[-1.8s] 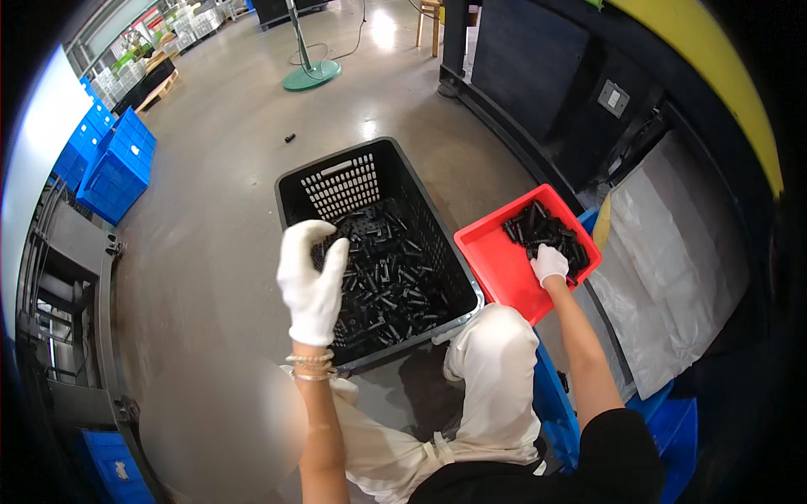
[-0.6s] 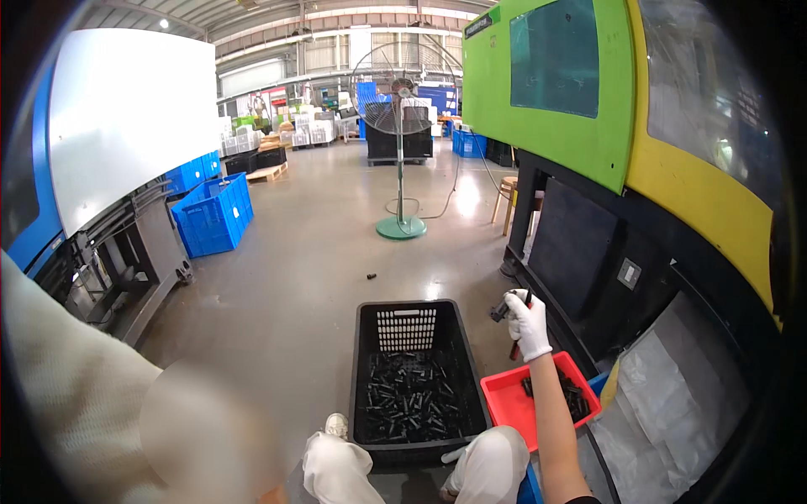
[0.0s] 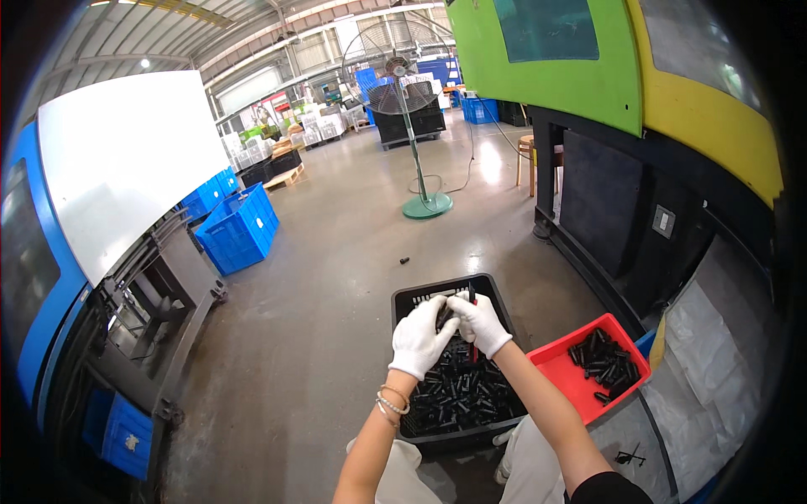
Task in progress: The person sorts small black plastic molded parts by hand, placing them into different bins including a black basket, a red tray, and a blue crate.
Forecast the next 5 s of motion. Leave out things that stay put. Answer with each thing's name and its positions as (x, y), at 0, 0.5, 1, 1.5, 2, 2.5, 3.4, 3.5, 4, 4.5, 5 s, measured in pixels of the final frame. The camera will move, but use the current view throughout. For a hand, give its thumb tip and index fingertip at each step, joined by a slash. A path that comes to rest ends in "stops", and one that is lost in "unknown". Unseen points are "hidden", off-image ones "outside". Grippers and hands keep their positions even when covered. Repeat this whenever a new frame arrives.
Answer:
red-handled trimming knife: (474, 330) (471, 341) (467, 352) (462, 349) (457, 345) (453, 349) (462, 356) (464, 356) (473, 339) (467, 336) (461, 332)
black molded plastic part: (446, 312) (426, 341) (411, 340) (404, 339) (414, 342) (413, 343) (412, 343) (412, 344) (407, 341) hidden hidden
left hand: (457, 318)/(443, 302) (421, 326)/(429, 337) (406, 330)/(420, 338) (403, 330)/(415, 339) (416, 338)/(425, 343) (414, 341)/(424, 346) (410, 333)/(419, 341) (409, 335)/(418, 342) (421, 337)/(422, 340) (451, 358)/(447, 356) (475, 354)/(473, 357)
right hand: (453, 299)/(457, 308) (452, 333)/(444, 324) (442, 354)/(436, 337) unknown

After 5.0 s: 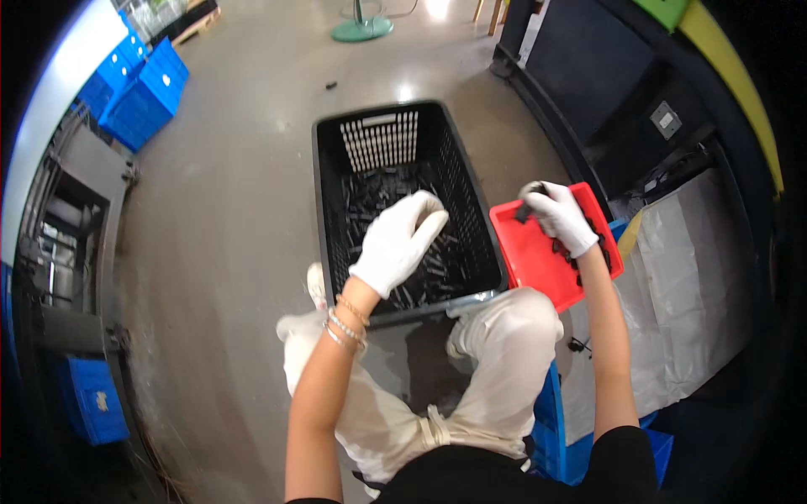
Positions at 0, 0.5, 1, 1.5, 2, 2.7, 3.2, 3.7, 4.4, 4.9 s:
red-handled trimming knife: (422, 181) (413, 175) (426, 197) (440, 222) (523, 244) (566, 257) (544, 247) (473, 218) (406, 217) (410, 215)
black molded plastic part: (530, 205) (377, 197) (350, 198) (354, 193) (356, 203) hidden hidden hidden hidden hidden
black molded plastic part: hidden hidden hidden hidden hidden (539, 219) (512, 209) (390, 202) (365, 192) (370, 190)
left hand: (441, 216)/(436, 218) (382, 195)/(397, 201) (335, 188)/(362, 201) (353, 189)/(370, 189) (350, 189)/(370, 200) (423, 203)/(417, 206) (469, 240)/(459, 213) (386, 183)/(405, 203) (362, 191)/(387, 198) (366, 189)/(391, 199)
right hand: (531, 200)/(528, 204) (407, 187)/(396, 169) (403, 214)/(393, 206) (400, 228)/(391, 200) (475, 151)/(472, 146) (539, 228)/(544, 226) (520, 213)/(527, 229) (453, 189)/(435, 193) (417, 236)/(413, 214) (420, 232)/(416, 211)

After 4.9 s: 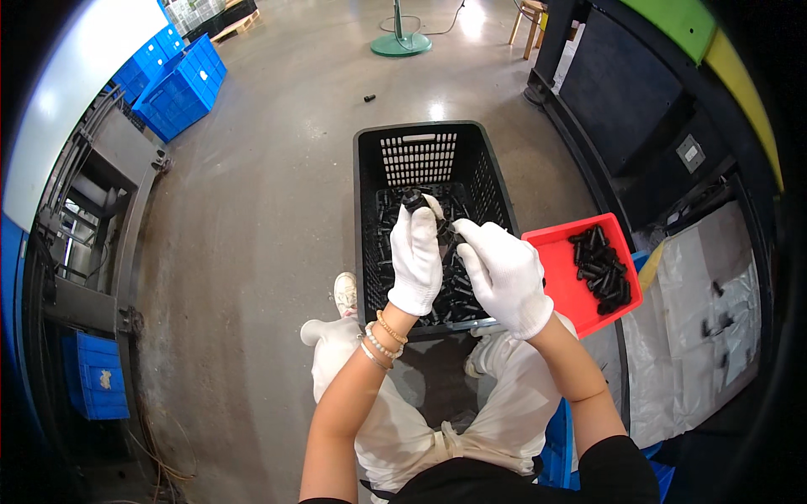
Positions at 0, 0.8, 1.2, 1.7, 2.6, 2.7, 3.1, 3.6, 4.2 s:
red-handled trimming knife: (456, 233) (554, 207) hidden hidden (469, 224) (472, 233) (488, 273) (487, 273) hidden
black molded plastic part: (419, 205) (441, 218) hidden hidden hidden hidden hidden hidden hidden
black molded plastic part: hidden hidden hidden (575, 258) (395, 228) (397, 232) (401, 238) (410, 237) hidden
left hand: (417, 204)/(437, 216) (460, 222)/(456, 228) (453, 244)/(446, 244) (469, 254)/(461, 249) (385, 215)/(396, 210) (385, 215)/(395, 213) (388, 222)/(397, 223) (382, 216)/(403, 224) (452, 240)/(448, 242)
right hand: (464, 250)/(462, 229) (550, 214)/(551, 203) (589, 279)/(589, 279) (571, 262)/(579, 260) (466, 225)/(448, 241) (455, 245)/(445, 239) (444, 267)/(442, 252) (447, 261)/(454, 258) (579, 279)/(579, 273)

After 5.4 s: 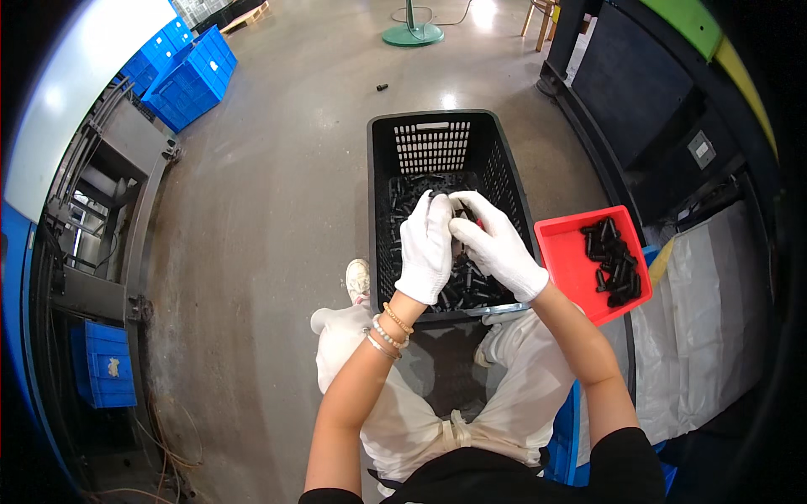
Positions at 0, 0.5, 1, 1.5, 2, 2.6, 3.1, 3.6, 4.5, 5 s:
red-handled trimming knife: (477, 222) (477, 229) (460, 224) (458, 225) (504, 206) (510, 200) (516, 192) (459, 228) hidden hidden
black molded plastic part: (445, 205) (443, 211) (422, 201) (422, 200) (422, 192) hidden hidden hidden hidden hidden
black molded plastic part: hidden hidden hidden hidden hidden (589, 256) (470, 215) (421, 201) hidden hidden
left hand: (444, 197)/(454, 213) (435, 200)/(446, 212) (422, 199)/(425, 209) (425, 198)/(425, 206) (437, 198)/(434, 203) (466, 219)/(455, 208) (458, 197)/(474, 218) (418, 198)/(433, 205) (462, 222)/(458, 219) (465, 264)/(458, 249)
right hand: (453, 225)/(449, 212) (457, 229)/(448, 215) (465, 237)/(462, 224) (462, 239)/(462, 228) (509, 212)/(512, 219) (588, 251)/(592, 251) (495, 202)/(486, 176) (466, 245)/(462, 218) (584, 259)/(591, 255) (590, 266)/(591, 263)

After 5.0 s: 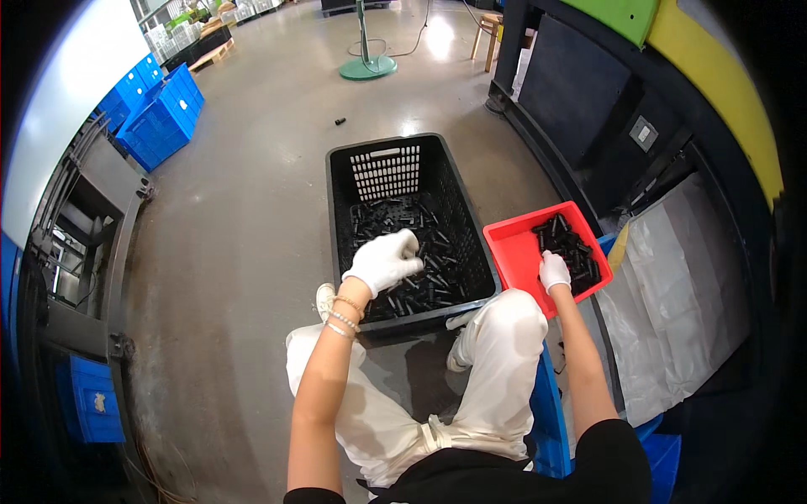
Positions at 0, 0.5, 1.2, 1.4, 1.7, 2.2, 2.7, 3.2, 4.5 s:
black plastic basket: (407, 234) (404, 235) (387, 188) (377, 179) (370, 180) (371, 170) (360, 180) (345, 220) (355, 235)
red-handled trimming knife: hidden (602, 284) (597, 354) (578, 331) (488, 265) (457, 258) (438, 254) (445, 269) (458, 280)
black molded plastic part: hidden (586, 296) (582, 349) (565, 315) (484, 232) (397, 244) (415, 247) (432, 250) (415, 260)
left hand: (418, 267)/(411, 255) (405, 314)/(412, 306) (398, 273)/(390, 253) (408, 270)/(400, 249) (398, 260)/(390, 242) (349, 203)/(354, 186) (373, 215)/(369, 208) (354, 269)/(340, 255) (415, 248)/(428, 262)
right hand: (545, 261)/(547, 258) (594, 282)/(593, 277) (593, 336)/(590, 332) (573, 295)/(567, 290) (491, 214)/(483, 212) (399, 226)/(407, 209) (429, 217)/(436, 197) (431, 234)/(436, 227) (456, 252)/(456, 232)

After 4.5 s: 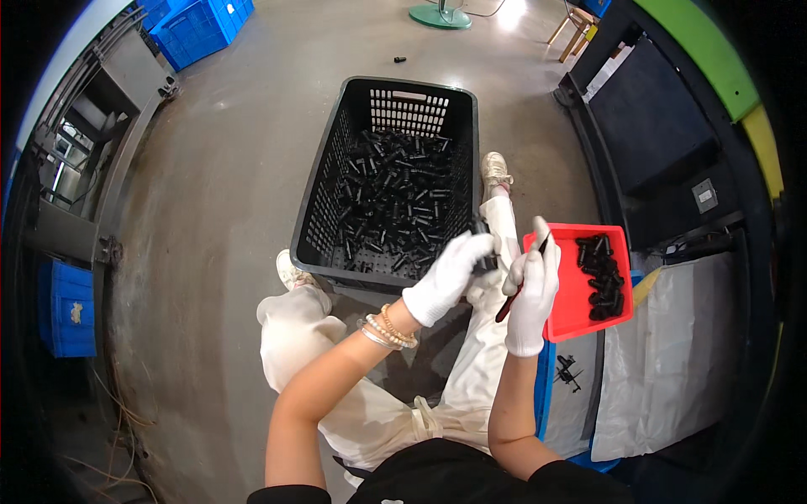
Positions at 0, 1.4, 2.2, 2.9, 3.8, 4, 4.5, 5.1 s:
red-handled trimming knife: (520, 285) (485, 281) hidden hidden (518, 281) (514, 294) (514, 301) (520, 314)
black molded plastic part: (483, 248) (458, 244) hidden hidden hidden hidden hidden hidden
black molded plastic part: hidden hidden hidden hidden (482, 235) (469, 263) (482, 255) (476, 245)
left hand: (489, 236)/(495, 255) (481, 231)/(467, 244) (420, 217)/(408, 217) (452, 248)/(440, 241) (494, 227)/(503, 246) (475, 233)/(491, 253) (487, 244)/(487, 254) (488, 244)/(481, 246)
right hand: (529, 255)/(532, 230) (484, 299)/(491, 265) (572, 284)/(574, 277) (596, 274)/(599, 277) (504, 284)/(508, 256) (486, 284)/(492, 259) (490, 292)/(504, 265) (494, 297)/(499, 269)

